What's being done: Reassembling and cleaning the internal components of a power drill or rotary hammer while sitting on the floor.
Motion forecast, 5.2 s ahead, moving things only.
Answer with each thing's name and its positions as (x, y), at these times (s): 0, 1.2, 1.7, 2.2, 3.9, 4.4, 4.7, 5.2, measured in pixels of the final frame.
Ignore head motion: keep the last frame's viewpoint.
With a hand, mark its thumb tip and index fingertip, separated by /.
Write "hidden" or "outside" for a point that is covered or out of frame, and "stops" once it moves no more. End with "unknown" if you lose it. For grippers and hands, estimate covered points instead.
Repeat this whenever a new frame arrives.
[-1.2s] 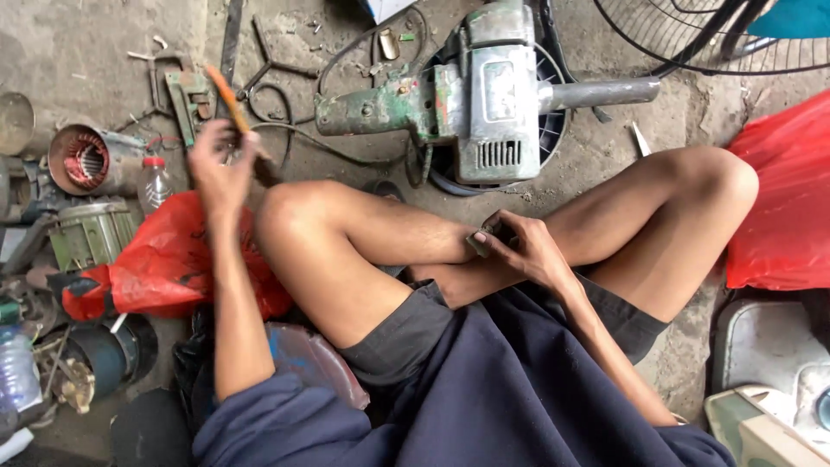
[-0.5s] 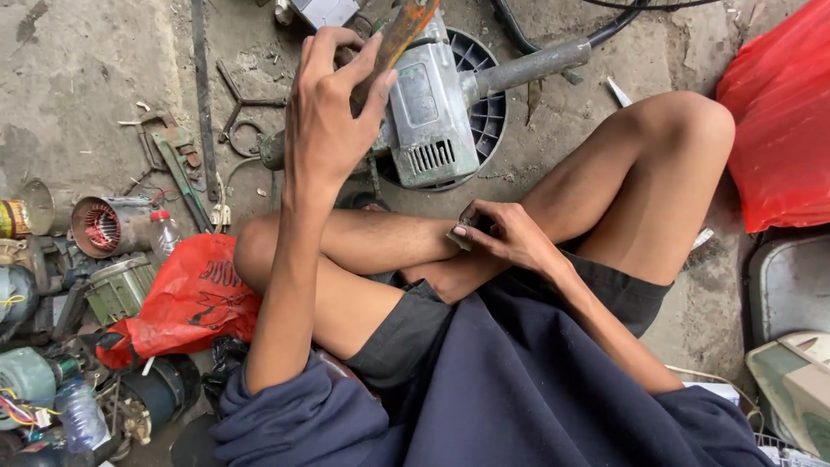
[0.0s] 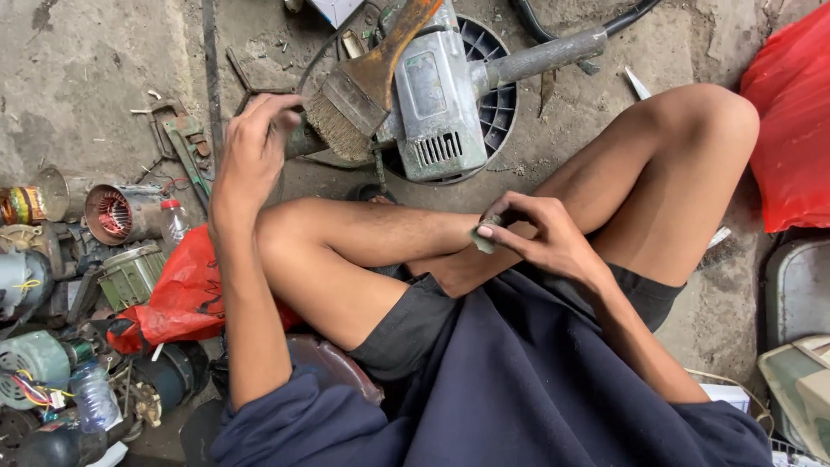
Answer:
orange-handled paintbrush: (366, 78) (366, 78) (366, 78) (366, 78) hidden (322, 69) (323, 60) (323, 81)
folded piece of sandpaper: (489, 231) (484, 98) (491, 113) (482, 107) (472, 131) (466, 94) (480, 109) (473, 105)
grey and green power drill: (418, 101) (418, 92) (416, 91) (407, 90) hidden (423, 86) (432, 76) (424, 91)
left hand: (304, 119)/(300, 98) (323, 113)/(308, 107) (313, 100)/(310, 104) (335, 110)/(305, 79) unknown
right hand: (487, 229)/(487, 221) (468, 85)/(484, 107) (474, 91)/(492, 115) (474, 95)/(490, 126) (465, 105)/(488, 139) (457, 91)/(479, 129) (461, 90)/(495, 127) (461, 104)/(489, 141)

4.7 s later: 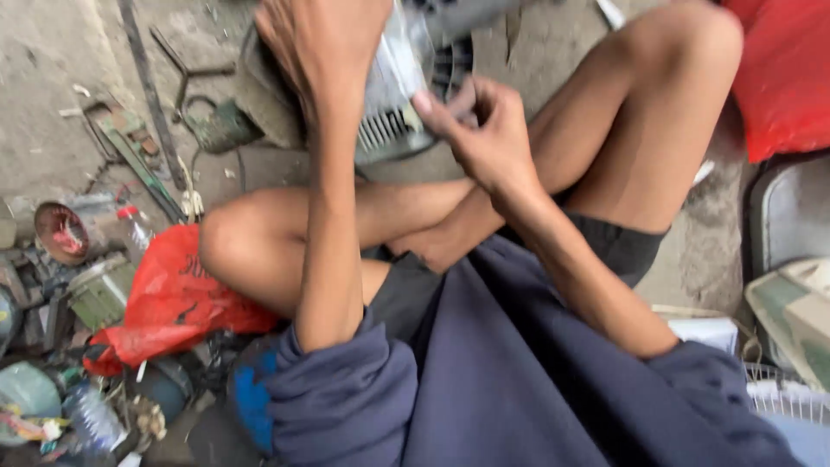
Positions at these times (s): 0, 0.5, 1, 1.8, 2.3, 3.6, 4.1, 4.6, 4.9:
orange-handled paintbrush: (268, 75) (271, 99) (263, 79) (505, 223) (497, 232) (259, 138) stops
folded piece of sandpaper: (438, 112) (431, 107) (421, 74) (546, 140) (560, 139) (423, 138) (432, 152) (443, 147) (429, 95)
grey and green power drill: (386, 78) (381, 94) (377, 77) (373, 113) (373, 113) (373, 113) (399, 96) (406, 107) (399, 102)
left hand: (391, 17)/(332, 15) (398, 35)/(346, 48) (386, 3)/(331, 11) (547, 217)/(526, 234) (555, 230)/(519, 238) (349, 87)/(327, 43) (406, 12)/outside (413, 21)/(383, 33) (376, 23)/(374, 23)
right hand: (416, 94)/(457, 128) (418, 108)/(453, 142) (410, 84)/(449, 114) (538, 131)/(564, 153) (559, 127)/(579, 152) (407, 142)/(434, 111) (418, 154)/(465, 151) (417, 148)/(458, 152) (416, 93)/(444, 96)

